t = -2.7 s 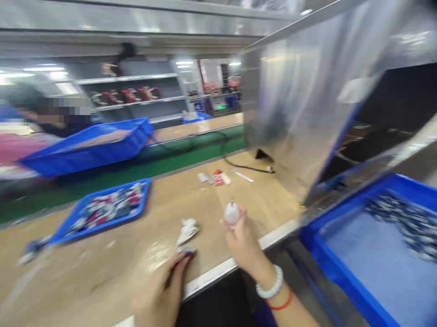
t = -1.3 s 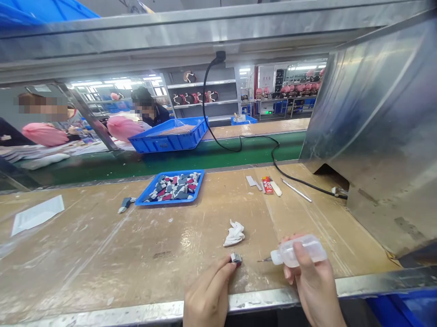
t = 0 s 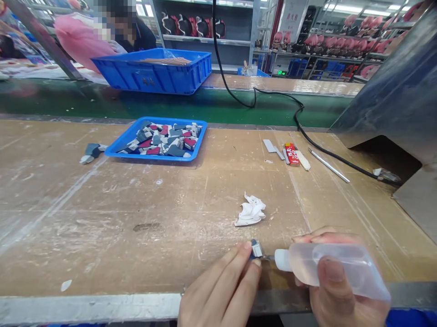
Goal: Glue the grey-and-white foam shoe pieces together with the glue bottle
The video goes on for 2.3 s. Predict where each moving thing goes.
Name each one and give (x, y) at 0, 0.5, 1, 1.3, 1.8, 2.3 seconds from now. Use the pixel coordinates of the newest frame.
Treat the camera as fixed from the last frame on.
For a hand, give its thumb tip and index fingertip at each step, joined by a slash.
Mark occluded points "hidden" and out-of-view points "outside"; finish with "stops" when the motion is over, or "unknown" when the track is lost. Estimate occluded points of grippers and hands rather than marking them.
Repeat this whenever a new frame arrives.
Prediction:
grey-and-white foam shoe piece: (255, 249) (255, 250) (265, 266) (276, 265) (277, 257) (268, 253)
translucent plastic glue bottle: (329, 268) (334, 266) (374, 259) (390, 273) (387, 265) (363, 262)
left hand: (243, 277)/(260, 266) (240, 283)/(259, 267) (258, 283)/(268, 275) (276, 278)/(274, 271) (275, 269)/(276, 273) (262, 261)/(266, 268)
right hand: (308, 256)/(313, 248) (313, 253)/(316, 247) (351, 236)/(335, 233) (350, 244)/(335, 243) (340, 238)/(332, 247) (323, 238)/(319, 249)

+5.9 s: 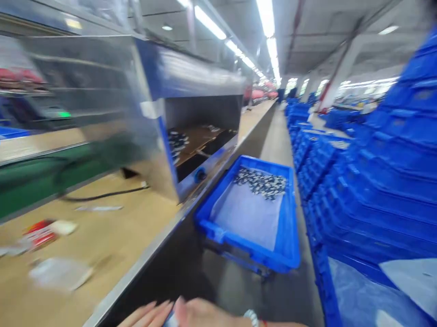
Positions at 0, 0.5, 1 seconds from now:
grey-and-white foam shoe piece: (171, 321) outside outside

